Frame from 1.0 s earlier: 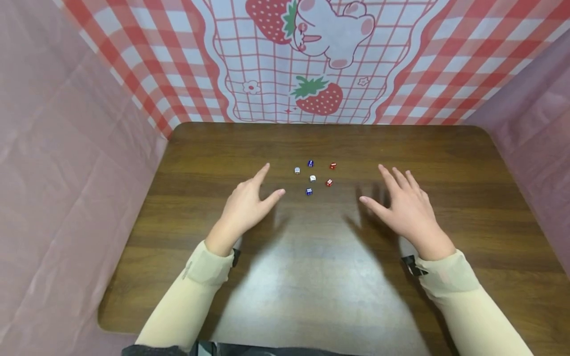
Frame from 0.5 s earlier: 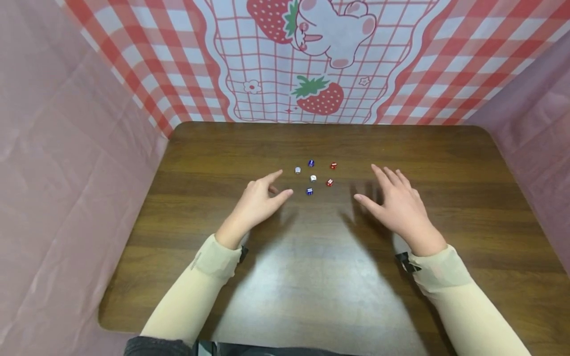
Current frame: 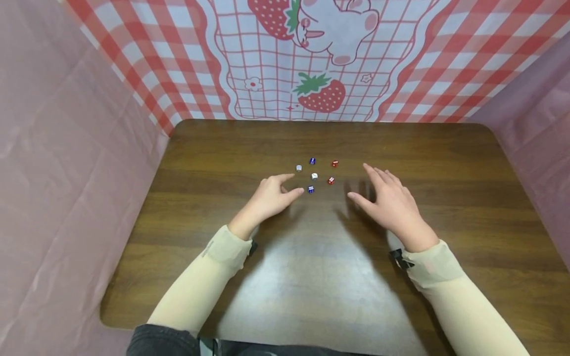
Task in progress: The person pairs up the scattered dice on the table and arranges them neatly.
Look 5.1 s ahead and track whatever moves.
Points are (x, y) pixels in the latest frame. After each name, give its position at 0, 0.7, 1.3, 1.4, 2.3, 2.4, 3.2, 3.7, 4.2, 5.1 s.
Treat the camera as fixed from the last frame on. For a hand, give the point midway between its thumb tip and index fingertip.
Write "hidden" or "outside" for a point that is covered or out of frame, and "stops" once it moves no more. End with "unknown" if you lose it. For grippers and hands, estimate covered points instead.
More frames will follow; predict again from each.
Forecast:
blue die: (311, 189) (311, 189) (311, 188) (311, 188) (312, 189) (311, 189) (309, 198) (305, 206) (302, 211) (302, 211)
blue die: (313, 160) (313, 160) (313, 160) (313, 160) (313, 160) (313, 160) (313, 160) (311, 160) (312, 159) (301, 168)
left hand: (304, 182) (315, 186) (319, 188) (318, 188) (317, 191) (317, 192) (314, 201) (311, 209) (309, 212) (308, 213)
right hand: (361, 179) (354, 179) (352, 179) (351, 179) (349, 168) (348, 166) (325, 153) (317, 157) (316, 160) (307, 172)

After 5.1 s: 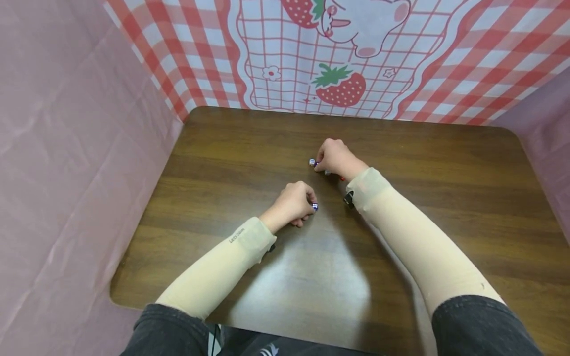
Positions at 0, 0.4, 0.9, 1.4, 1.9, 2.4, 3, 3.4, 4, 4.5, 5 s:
blue die: (316, 163) (310, 172) (317, 180) (322, 187) (322, 192) (324, 203) stops
left hand: (321, 208) (320, 208) (319, 209) (320, 208) (320, 207) (322, 206) (324, 207) (325, 208) (324, 201) (315, 168) (316, 159)
right hand: (321, 167) (317, 175) (323, 183) (325, 192) (326, 195) (328, 206) stops

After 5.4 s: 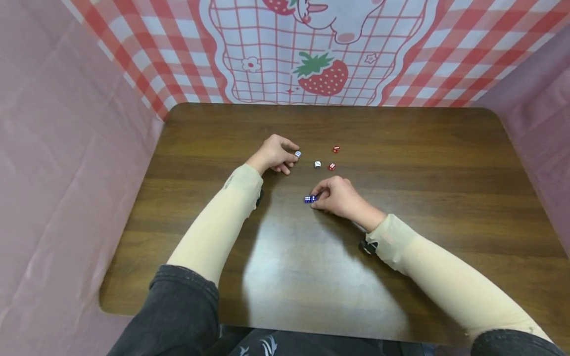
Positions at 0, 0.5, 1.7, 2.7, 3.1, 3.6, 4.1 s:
white die: (297, 154) (298, 155) (299, 166) (304, 176) (307, 180) stops
left hand: (304, 154) (306, 156) (307, 168) (312, 178) (314, 182) stops

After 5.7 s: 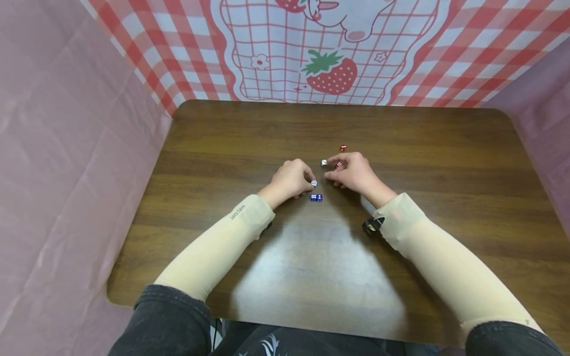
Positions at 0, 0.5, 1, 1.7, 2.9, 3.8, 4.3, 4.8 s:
white die: (324, 163) (324, 163) (324, 163) (322, 166) (320, 181) stops
left hand: (320, 186) (320, 186) (320, 186) (320, 186) (321, 186) (322, 187) (321, 185) (320, 166)
right hand: (330, 169) (327, 164) (327, 165) (326, 167) (323, 183) stops

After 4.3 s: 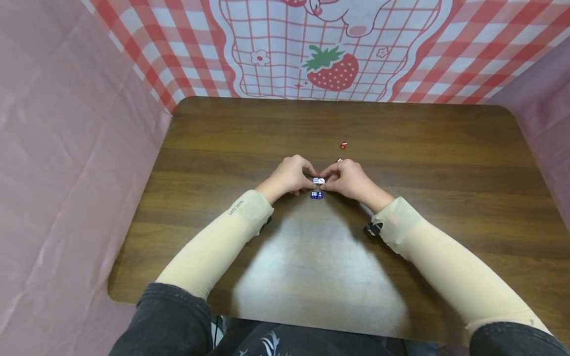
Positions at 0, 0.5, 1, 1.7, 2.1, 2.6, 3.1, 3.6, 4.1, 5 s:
red die: (344, 145) (344, 145) (344, 145) (345, 145) (345, 145) (346, 145) (344, 145) (335, 146) (328, 149) (322, 156)
left hand: (322, 182) (321, 164) (338, 145) (348, 145) (350, 145) (354, 146) (350, 147) (341, 150) (334, 152) (327, 159)

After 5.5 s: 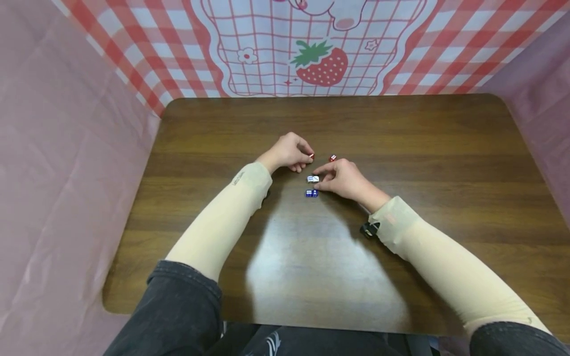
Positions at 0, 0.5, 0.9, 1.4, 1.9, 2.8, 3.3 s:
red die: (312, 156) (310, 161) (310, 164) stops
red die: (333, 158) (333, 158) (333, 158) (333, 158) (333, 158) (318, 164) (315, 167)
right hand: (318, 182) (318, 181) (318, 181) (325, 174) (337, 161) (322, 167) (318, 169)

